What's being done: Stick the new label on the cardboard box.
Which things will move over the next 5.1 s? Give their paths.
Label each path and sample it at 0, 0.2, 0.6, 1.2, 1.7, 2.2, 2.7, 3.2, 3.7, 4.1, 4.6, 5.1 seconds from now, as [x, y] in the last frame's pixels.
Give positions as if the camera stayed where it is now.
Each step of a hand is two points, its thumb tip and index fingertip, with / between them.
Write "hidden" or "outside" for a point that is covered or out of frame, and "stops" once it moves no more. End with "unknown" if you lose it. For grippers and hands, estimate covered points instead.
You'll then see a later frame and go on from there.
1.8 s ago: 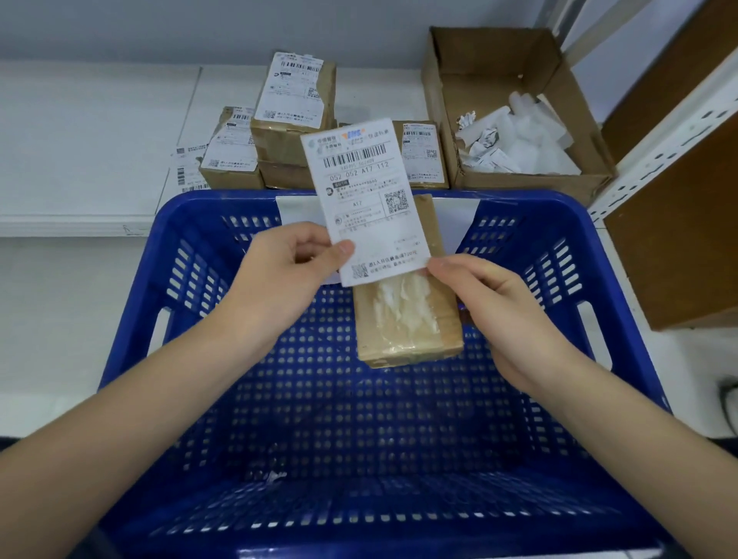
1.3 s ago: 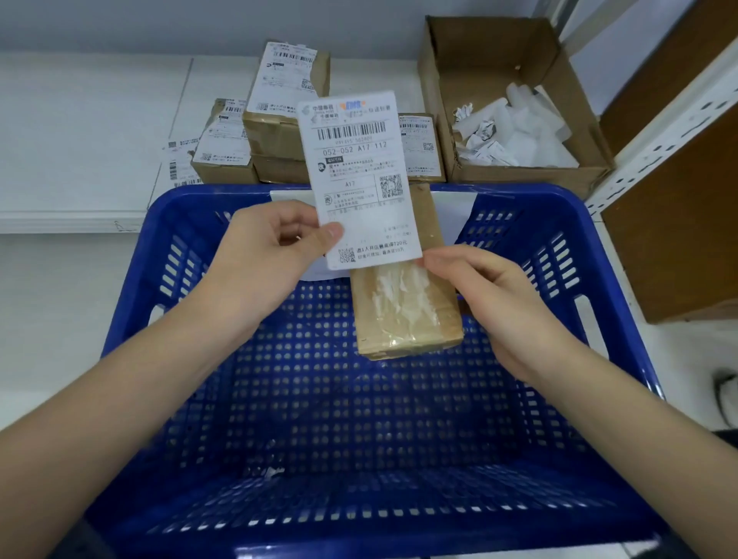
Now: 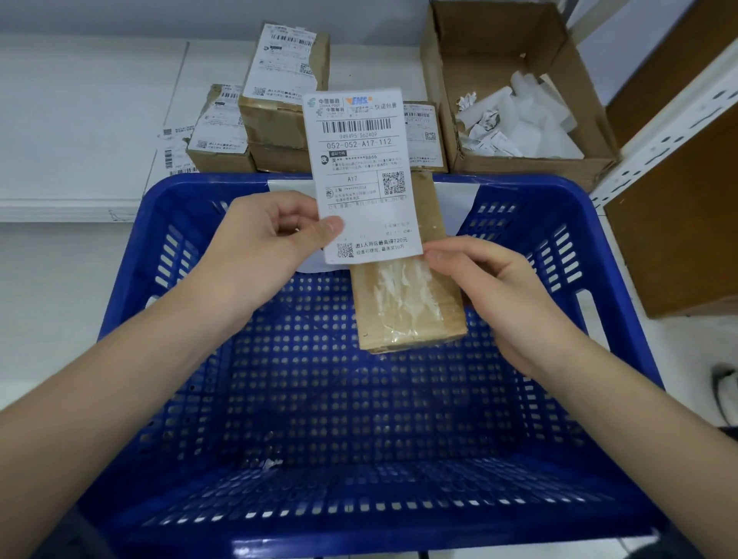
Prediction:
small taped cardboard box: [405, 267] [404, 269] [399, 277] [405, 273] [403, 280] [395, 295] [393, 296] [396, 299] [407, 292] [399, 300] [393, 312] [390, 321]
printed shipping label: [362, 176] [364, 180] [371, 195] [366, 189] [370, 210] [354, 224] [351, 229] [353, 233] [363, 219] [371, 240] [370, 244] [357, 257]
left hand: [337, 215]/[344, 214] [339, 217]/[346, 217] [347, 229]/[354, 228] [343, 223]/[350, 220] [353, 234]/[341, 219] [405, 274]/[389, 260] [407, 287]/[393, 285] [377, 277]/[383, 280] [377, 273]/[385, 276] [391, 285]/[393, 289] [383, 288]/[401, 285] [392, 291]/[357, 301]
right hand: [426, 253]/[411, 245] [423, 255]/[409, 248] [414, 266]/[400, 262] [423, 257]/[410, 256] [414, 265]/[405, 268] [394, 285]/[391, 285] [393, 294]/[389, 293] [402, 294]/[396, 295] [403, 276]/[395, 291] [398, 281]/[390, 295] [392, 295]/[388, 296] [384, 311]/[381, 309]

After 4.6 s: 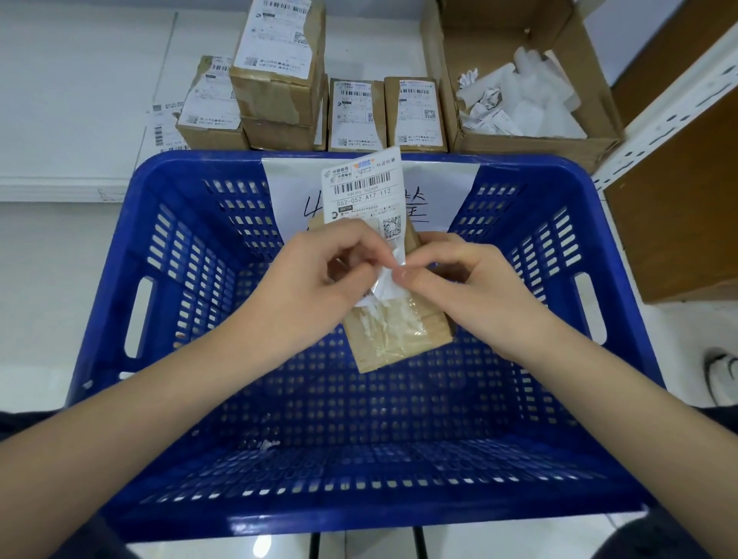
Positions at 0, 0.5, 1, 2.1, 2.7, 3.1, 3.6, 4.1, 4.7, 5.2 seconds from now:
small taped cardboard box: [390, 292] [387, 300] [399, 268] [435, 252] [458, 223] [469, 199] [472, 191] [446, 211] [404, 231] [383, 223]
printed shipping label: [367, 221] [354, 234] [366, 205] [374, 201] [350, 168] [345, 139] [332, 125] [330, 109] [383, 160] [369, 155]
translucent label backing sheet: hidden hidden [372, 243] [421, 208] [432, 190] [444, 173] [459, 152] [435, 185] [401, 255] [418, 221]
left hand: [380, 266]/[399, 262] [389, 269]/[354, 280] [363, 222]/[360, 217] [351, 203]/[347, 202] [315, 172]/[312, 181] [297, 144]/[292, 158] [278, 131]/[280, 142] [283, 120]/[294, 131] [349, 199]/[369, 215] [334, 192]/[358, 203]
right hand: [389, 274]/[385, 275] [380, 290]/[378, 288] [394, 258]/[391, 267] [434, 220]/[427, 223] [456, 200]/[450, 202] [479, 184]/[472, 181] [501, 163]/[494, 158] [463, 194]/[454, 194] [429, 218]/[415, 224] [435, 214]/[438, 233]

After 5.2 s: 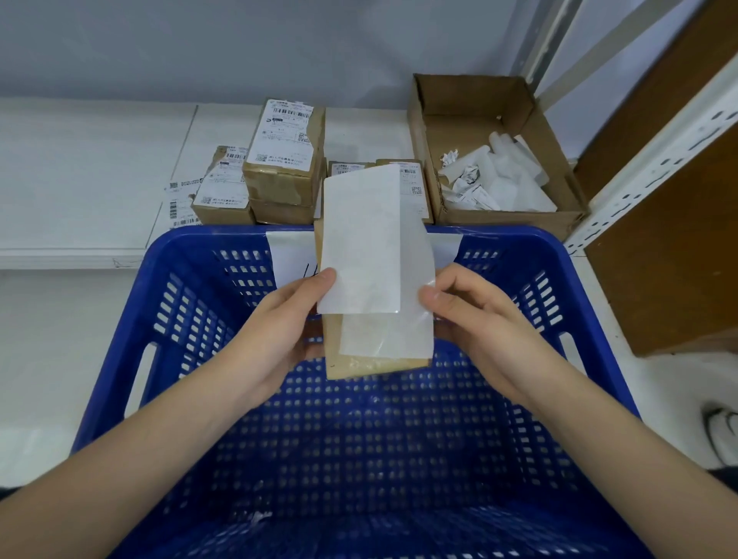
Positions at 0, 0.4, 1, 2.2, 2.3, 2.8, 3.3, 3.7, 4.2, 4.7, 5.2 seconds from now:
small taped cardboard box: [374, 300] [366, 299] [365, 302] [430, 202] [436, 199] [450, 198] [448, 197] [440, 200] [434, 205] [380, 273] [358, 305]
printed shipping label: [361, 240] [360, 244] [359, 253] [441, 163] [447, 160] [460, 159] [457, 153] [449, 158] [443, 161] [387, 227] [362, 257]
translucent label backing sheet: [404, 302] [401, 298] [397, 316] [530, 168] [537, 172] [521, 187] [522, 184] [513, 181] stops
left hand: [331, 272]/[352, 279] [323, 262]/[336, 273] [320, 267]/[324, 282] [409, 167]/[387, 167] [416, 164]/[396, 164] [430, 165]/[414, 168] [430, 161]/[409, 164] [420, 164]/[402, 168] [412, 166]/[393, 175] [344, 233]/[344, 241] [318, 273]/[338, 261]
right hand: [418, 295]/[422, 310] [416, 305]/[426, 273] [391, 328]/[402, 261] [540, 158]/[539, 157] [546, 157]/[545, 158] [525, 183]/[543, 160] [508, 198]/[506, 198] [514, 174]/[519, 149] [485, 184]/[473, 182] [422, 264]/[416, 233] [393, 329]/[401, 258]

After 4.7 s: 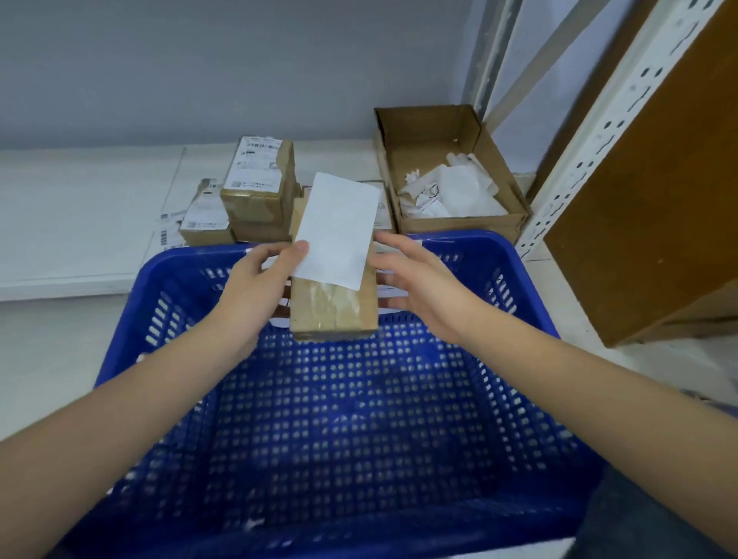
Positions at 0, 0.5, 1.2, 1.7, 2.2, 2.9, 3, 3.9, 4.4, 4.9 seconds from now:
small taped cardboard box: [334, 270] [313, 295] [326, 274] [338, 284] [336, 291] [338, 295] [335, 299] [329, 288] [346, 253] [362, 247]
printed shipping label: [337, 231] [314, 255] [300, 248] [286, 257] [259, 220] [323, 269] [324, 271] [312, 282] [293, 300] [299, 303]
left hand: [299, 237]/[303, 246] [277, 270]/[296, 260] [275, 265]/[291, 249] [256, 253]/[271, 266] [228, 261]/[233, 282] [311, 287]/[323, 290] [321, 304]/[311, 269] [296, 289]/[299, 295] [270, 296]/[283, 305] [273, 304]/[285, 316]
right hand: [365, 258]/[363, 235] [339, 310]/[349, 255] [352, 281]/[361, 231] [355, 276]/[336, 271] [336, 278]/[324, 282] [339, 278]/[333, 275] [339, 278]/[333, 276] [338, 297]/[325, 285] [358, 289]/[350, 290] [386, 294]/[379, 293]

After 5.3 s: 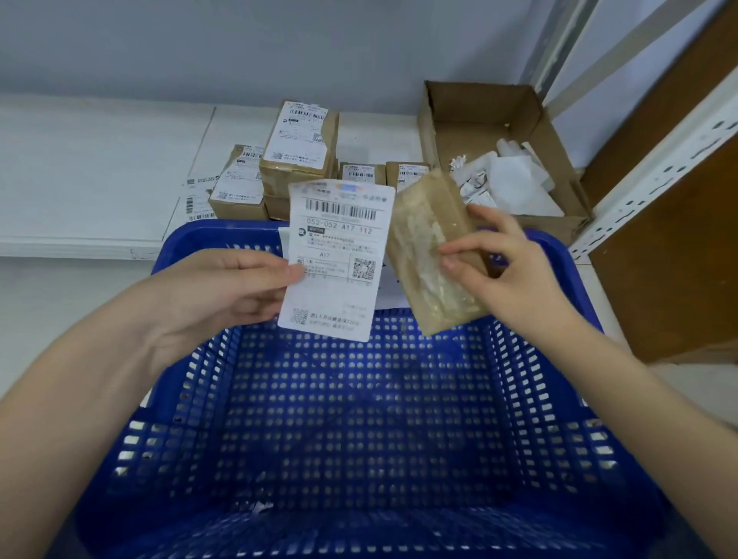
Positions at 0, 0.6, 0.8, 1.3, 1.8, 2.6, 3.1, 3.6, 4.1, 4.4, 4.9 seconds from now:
small taped cardboard box: [436, 251] [396, 285] [378, 291] [365, 288] [369, 282] [365, 277] [365, 276] [366, 281] [367, 287] stops
printed shipping label: [337, 260] [363, 255] [364, 261] [363, 269] [366, 270] [365, 272] [365, 275] [366, 280] [367, 287] stops
left hand: [317, 283]/[319, 280] [338, 273]/[352, 277] [339, 278]/[352, 283] [337, 276]/[348, 286] [341, 278]/[347, 285] [343, 284]/[346, 282] [340, 287]/[345, 285] [343, 292]/[346, 293] [345, 298]/[346, 299] stops
right hand: [438, 265]/[435, 253] [406, 279]/[399, 269] [401, 288]/[381, 276] [406, 285]/[391, 295] [399, 300]/[401, 306] [400, 303]/[402, 307] [401, 305]/[404, 308] [398, 308]/[405, 313] [398, 312]/[407, 321] [395, 315]/[408, 326] [395, 318]/[411, 327]

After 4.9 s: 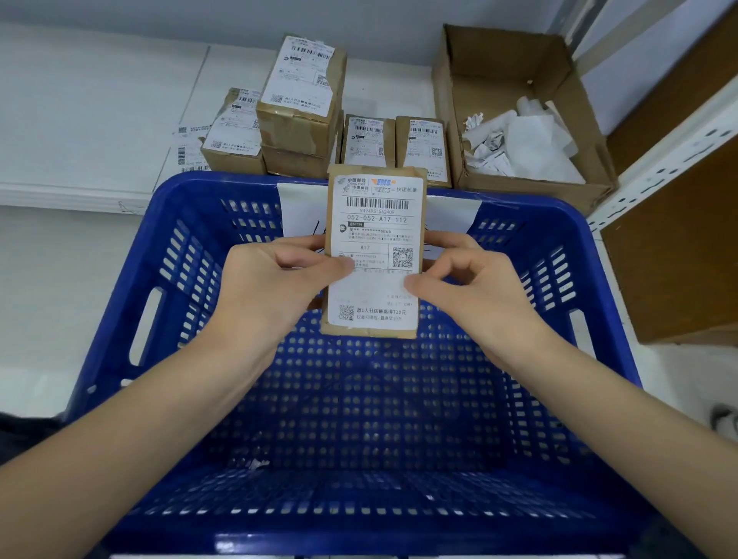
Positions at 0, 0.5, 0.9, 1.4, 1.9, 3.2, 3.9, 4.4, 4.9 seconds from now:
small taped cardboard box: [374, 252] [374, 248] [382, 255] [391, 262] [403, 281] [385, 273] [385, 298] [389, 289] [394, 274]
printed shipping label: [374, 252] [374, 248] [382, 255] [390, 263] [403, 282] [380, 276] [384, 297] [388, 290] [392, 274]
left hand: [347, 260]/[351, 262] [345, 253]/[347, 255] [352, 257]/[351, 258] [359, 269]/[361, 273] [375, 287]/[378, 289] [365, 279]/[324, 294] [385, 289]/[397, 231] [402, 290]/[358, 199] [389, 265]/[377, 185]
right hand: [402, 284]/[420, 294] [397, 282]/[444, 286] [383, 329]/[449, 177] [406, 296]/[437, 173] [465, 205]/[461, 232] [396, 276]/[427, 202] [409, 297]/[421, 230] [414, 294]/[421, 229] [422, 272]/[426, 220]

